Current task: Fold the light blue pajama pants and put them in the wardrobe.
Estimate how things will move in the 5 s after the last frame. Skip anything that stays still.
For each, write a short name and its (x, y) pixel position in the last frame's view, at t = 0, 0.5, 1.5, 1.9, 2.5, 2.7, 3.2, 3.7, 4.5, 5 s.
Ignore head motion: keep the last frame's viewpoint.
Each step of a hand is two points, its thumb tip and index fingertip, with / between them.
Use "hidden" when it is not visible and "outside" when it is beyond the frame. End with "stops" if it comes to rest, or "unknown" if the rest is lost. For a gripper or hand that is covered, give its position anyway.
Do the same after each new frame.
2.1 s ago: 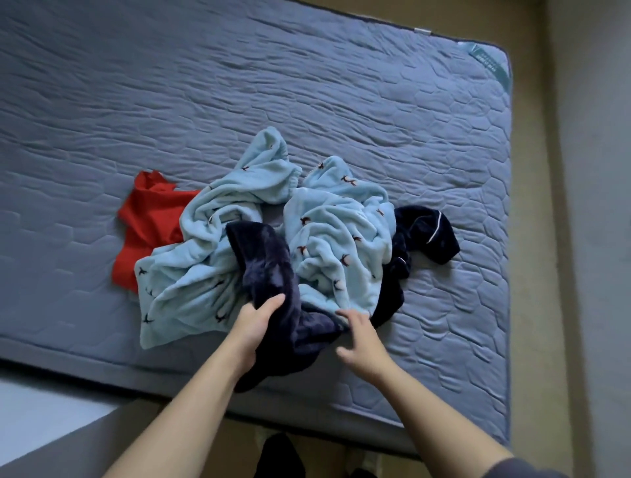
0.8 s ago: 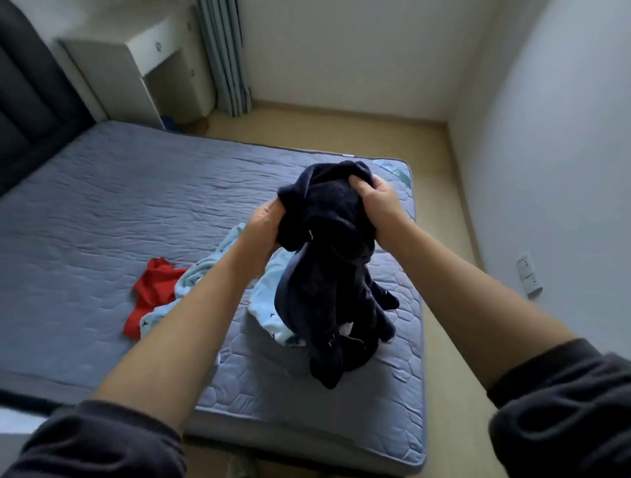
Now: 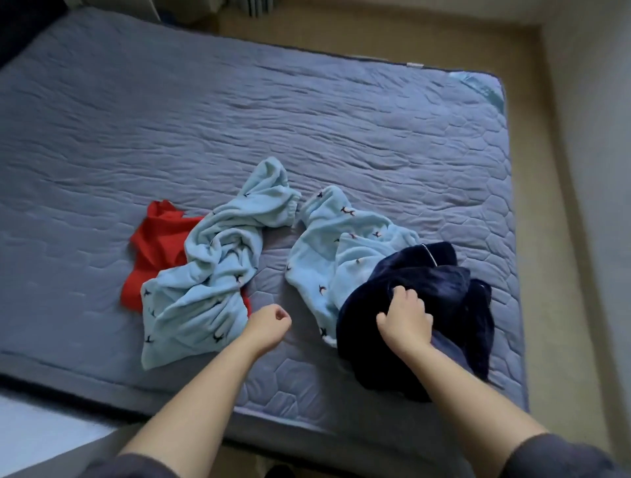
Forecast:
light blue pajama pants: (217, 266) (221, 259) (250, 264) (210, 247) (46, 228) (5, 201) hidden hidden hidden hidden
navy velvet pajama pants: (409, 320) (358, 287) (375, 309) (268, 264) (67, 218) hidden hidden hidden hidden hidden
light blue pajama top: (340, 251) (340, 251) (334, 238) (304, 228) (71, 141) hidden hidden hidden hidden hidden
navy pajama top with white piping: (478, 320) (478, 320) (478, 320) (406, 296) (288, 285) (300, 315) stops
left hand: (287, 319)/(291, 324) (206, 286)/(185, 267) (259, 268)/(258, 260) (209, 249)/(208, 236) (9, 183)/(3, 167) outside unknown
right hand: (383, 311)/(393, 296) (301, 305)/(307, 283) (380, 298)/(391, 305) (289, 260)/(295, 261) (179, 237)/(198, 222) (166, 219)/(187, 188) (371, 65)/(336, 28) unknown

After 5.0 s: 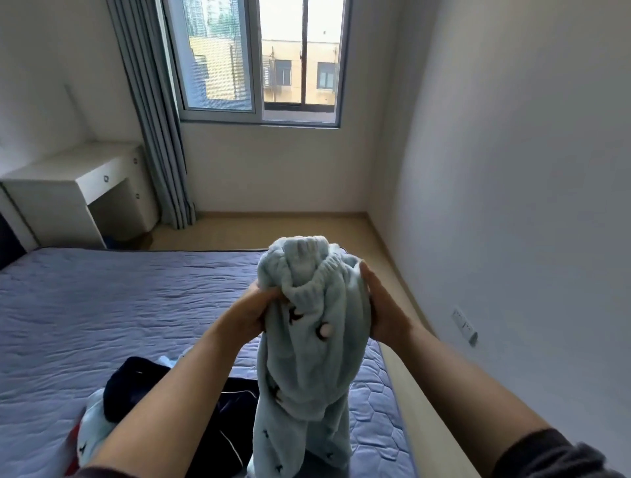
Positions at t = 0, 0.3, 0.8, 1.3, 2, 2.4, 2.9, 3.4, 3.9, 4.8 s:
light blue pajama pants: (311, 350) (309, 356) (302, 378) (324, 343) (319, 354) (314, 323) (317, 226) (324, 226) (311, 238) (296, 247)
left hand: (299, 289)/(303, 276) (295, 281)/(294, 272) (269, 277)/(265, 272) (219, 248)/(229, 240) (202, 264)/(201, 269) (199, 224)/(192, 228) (195, 44)/(173, 21) (282, 108)/(272, 103) (187, 109)/(195, 120) (183, 121)/(190, 132)
right hand: (356, 263)/(328, 267) (352, 267)/(355, 269) (372, 297)/(368, 296) (436, 251)/(419, 241) (454, 264)/(441, 282) (434, 226)/(451, 227) (454, 66)/(473, 54) (369, 93)/(373, 92) (430, 151)/(411, 145) (397, 131)/(401, 133)

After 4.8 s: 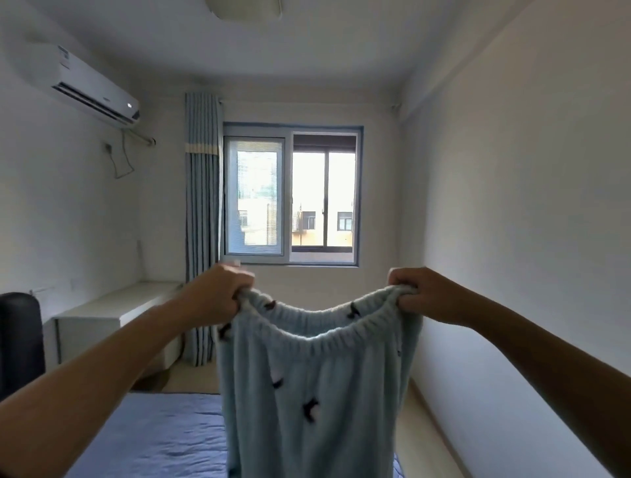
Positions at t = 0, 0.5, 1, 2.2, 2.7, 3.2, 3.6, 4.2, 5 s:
light blue pajama pants: (315, 399) (322, 464) outside (295, 476) outside outside outside (325, 339) (378, 267)
left hand: (236, 292)/(241, 301) (247, 370)/(257, 376) (294, 414)/(296, 399) (249, 379)/(261, 397) (200, 384)/(207, 404) (178, 378)/(192, 383) (217, 396)/(219, 374) (258, 182)/(252, 182) (335, 183)/(328, 182)
right hand: (392, 299)/(394, 303) (404, 383)/(408, 380) (407, 384)/(409, 390) (322, 442)/(321, 429) (290, 449)/(294, 443) (321, 422)/(305, 415) (368, 391)/(369, 385) (385, 198)/(383, 189) (414, 190)/(411, 185)

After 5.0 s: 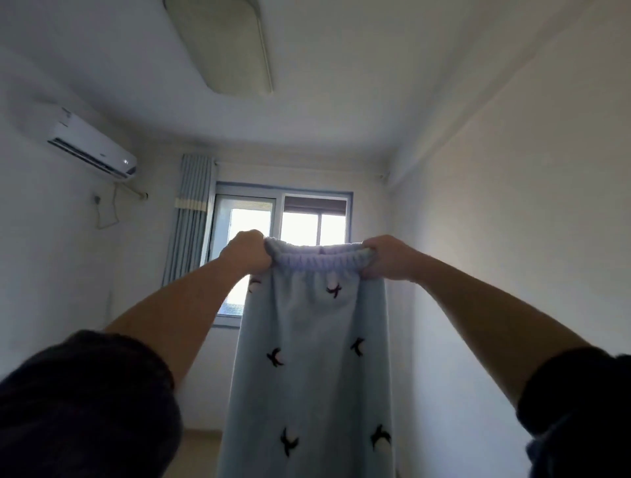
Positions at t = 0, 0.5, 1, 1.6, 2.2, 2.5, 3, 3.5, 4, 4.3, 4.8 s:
light blue pajama pants: (311, 370) (340, 327) outside hidden hidden hidden outside outside hidden hidden hidden
left hand: (267, 255)/(259, 253) (287, 219)/(292, 212) outside unknown
right hand: (360, 269)/(358, 262) (385, 221)/(384, 215) outside unknown

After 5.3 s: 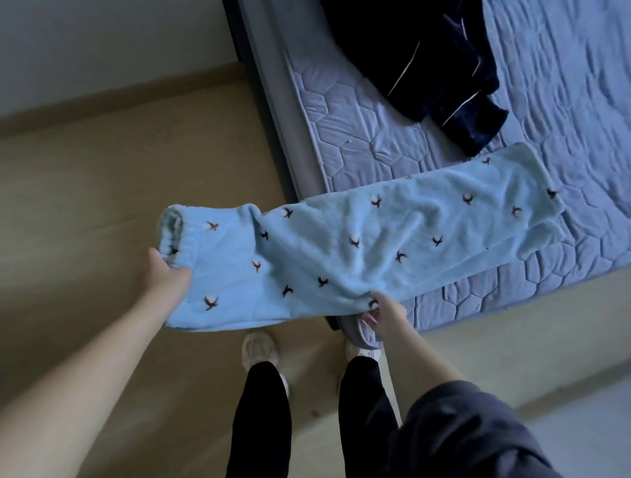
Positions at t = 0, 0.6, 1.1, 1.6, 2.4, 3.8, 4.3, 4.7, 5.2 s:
light blue pajama pants: (360, 246) (423, 237) (419, 237) (412, 239) (544, 237) outside outside (618, 177) (568, 182)
left hand: (181, 269)/(172, 261) (397, 242)/(390, 230) (405, 242)/(396, 234) (404, 242)/(396, 236) (437, 129)/(412, 118) outside (549, 201)/(508, 191) (598, 219)/(581, 215) (630, 208)/(627, 197)
right hand: (367, 295)/(371, 297) (494, 244)/(495, 243) (537, 249)/(546, 253) (528, 225)/(539, 221) outside outside outside outside outside

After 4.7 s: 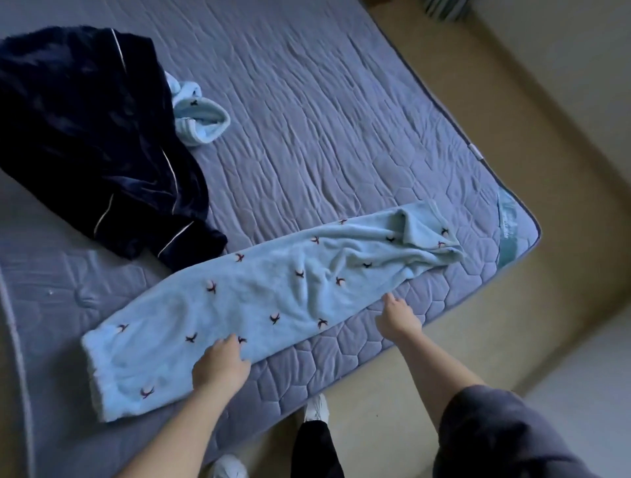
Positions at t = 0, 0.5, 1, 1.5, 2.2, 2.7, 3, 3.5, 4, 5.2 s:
light blue pajama pants: (271, 301) (293, 288) (313, 276) (320, 281) (292, 289) (292, 289) (292, 289) (301, 293) (287, 298) (62, 446)
left hand: (241, 353)/(236, 347) (355, 302)/(355, 290) (367, 316)/(361, 309) (327, 240)/(321, 236) (353, 263)/(353, 237) (262, 342)/(265, 311) (163, 363)/(168, 339) (122, 338)/(122, 334) (99, 340)/(93, 357) outside
right hand: (385, 314)/(385, 302) (432, 251)/(438, 258) (447, 252)/(460, 243) (437, 224)/(438, 224) (400, 237)/(408, 223) (326, 313)/(327, 291) (239, 369)/(239, 337) (144, 426)/(152, 384) (125, 396)/(142, 375) outside

